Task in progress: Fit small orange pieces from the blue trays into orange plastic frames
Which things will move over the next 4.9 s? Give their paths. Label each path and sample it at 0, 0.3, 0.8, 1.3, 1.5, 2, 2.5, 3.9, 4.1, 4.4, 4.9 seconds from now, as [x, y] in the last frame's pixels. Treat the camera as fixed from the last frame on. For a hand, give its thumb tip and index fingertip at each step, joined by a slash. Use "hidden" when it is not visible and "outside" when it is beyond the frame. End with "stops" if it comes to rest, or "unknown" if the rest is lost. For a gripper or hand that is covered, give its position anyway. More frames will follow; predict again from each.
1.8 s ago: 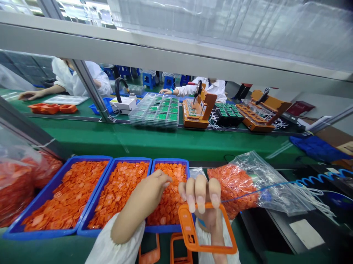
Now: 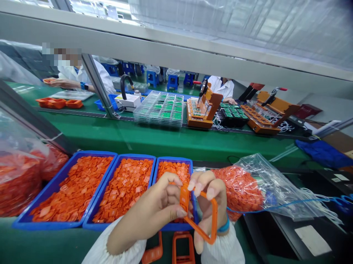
orange plastic frame: [199, 213] [196, 221] [193, 217] [223, 224] [232, 226] hidden hidden outside outside stops
orange plastic frame: [183, 249] [183, 249] [183, 249] [183, 249] [183, 249] [183, 249] [183, 249] [183, 249] [183, 249] [181, 252] outside
small orange button piece: hidden hidden hidden hidden [201, 225] [215, 238] [222, 260] hidden hidden hidden hidden
left hand: [187, 211]/[184, 189] [189, 223]/[191, 203] [193, 235]/[192, 199] [198, 241]/[190, 198] [199, 250]/[183, 226] outside outside outside/[170, 254] outside/[178, 255] outside/[173, 252] [154, 259]/[157, 258]
right hand: outside/[206, 200] outside/[203, 207] [201, 260]/[194, 194] unknown

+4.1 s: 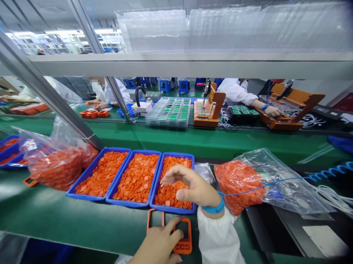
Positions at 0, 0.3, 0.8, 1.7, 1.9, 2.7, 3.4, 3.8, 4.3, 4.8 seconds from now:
orange plastic frame: [183, 235] [182, 235] [161, 224] [161, 206] [160, 202] [180, 173] [197, 170] [199, 184] [189, 178] [188, 182]
left hand: [175, 263]/[180, 240] [168, 246]/[176, 238] [153, 226]/[152, 221] [153, 205]/[158, 203] [150, 205]/[158, 205] [114, 175]/[115, 173] [127, 170]/[127, 165] [177, 170]/[178, 178] [173, 169]/[175, 176] [180, 169]/[183, 181]
right hand: [174, 201]/[166, 177] [174, 199]/[166, 177] [170, 238]/[154, 199] [167, 238]/[154, 190] [161, 234]/[154, 186] [183, 191]/[180, 160] [209, 189]/[199, 156] [201, 215]/[202, 169] [198, 226]/[200, 174] [201, 225]/[196, 174]

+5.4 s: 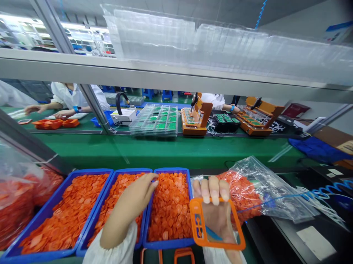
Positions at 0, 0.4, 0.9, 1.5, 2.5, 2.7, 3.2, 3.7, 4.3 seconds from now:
orange plastic frame: [217, 224] [222, 225] [222, 225] [222, 229] [220, 235] [221, 234] [220, 232] [221, 231] [212, 224]
small orange button piece: [196, 205] [200, 207] [200, 208] [198, 211] [196, 220] [197, 219] [196, 218] [197, 217] [191, 210]
left hand: [154, 184]/[157, 182] [146, 192]/[148, 190] [137, 197]/[147, 193] [136, 201]/[144, 197] [136, 202]/[144, 199] [136, 202]/[143, 199] [135, 200]/[143, 198] [138, 182]/[143, 181] [176, 211]/[172, 203]
right hand: outside/[217, 200] [208, 258]/[218, 199] outside/[223, 196] [207, 257]/[215, 198] [184, 253]/[205, 198] [188, 255]/[208, 199] [192, 251]/[211, 196] outside/[213, 202] [225, 250]/[211, 202]

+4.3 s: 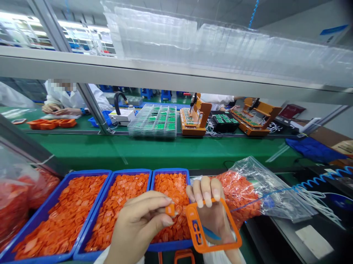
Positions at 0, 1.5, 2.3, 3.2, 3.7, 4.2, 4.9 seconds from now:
orange plastic frame: [213, 225] [185, 216] [182, 212] [224, 229] [220, 231] [220, 224] [213, 220]
small orange button piece: [170, 210] hidden hidden [206, 233] [202, 235] [203, 227] [195, 220]
small orange button piece: hidden hidden hidden hidden hidden [177, 198] [176, 210]
left hand: [177, 212]/[173, 205] [179, 187]/[181, 190] [179, 188]/[176, 204] [173, 210]/[175, 200] [170, 200]/[171, 204] [184, 203]/[184, 194] [180, 216]/[184, 210]

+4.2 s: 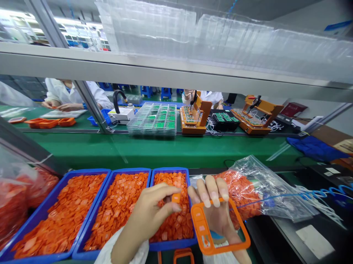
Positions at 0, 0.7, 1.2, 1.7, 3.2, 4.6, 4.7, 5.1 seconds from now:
orange plastic frame: [220, 225] [206, 221] [206, 216] [202, 214] [183, 215] hidden hidden hidden
small orange button piece: [202, 228] [194, 221] [194, 208] [193, 199] hidden hidden hidden hidden
small orange button piece: [176, 198] [175, 211] [177, 214] [176, 201] hidden hidden hidden hidden
left hand: [183, 203]/[183, 194] [178, 217]/[183, 211] [181, 214]/[184, 217] [176, 203]/[181, 201] [177, 192]/[182, 211] [175, 263]/outside outside unknown

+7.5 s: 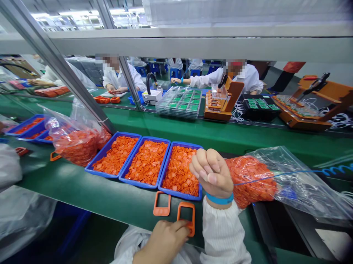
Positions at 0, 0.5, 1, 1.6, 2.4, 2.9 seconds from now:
orange plastic frame: [186, 219] [174, 204] [178, 189] [207, 169] [206, 163] [190, 157]
left hand: [187, 232]/[187, 235] [163, 219]/[175, 218] [168, 202]/[176, 201] [123, 155]/[122, 153] [150, 149]/[150, 150] [181, 152]/[181, 156]
right hand: [206, 177]/[216, 172] [192, 189]/[180, 163] [203, 207]/[171, 169] [230, 193]/[203, 155] [217, 190]/[212, 152] [193, 179]/[199, 154]

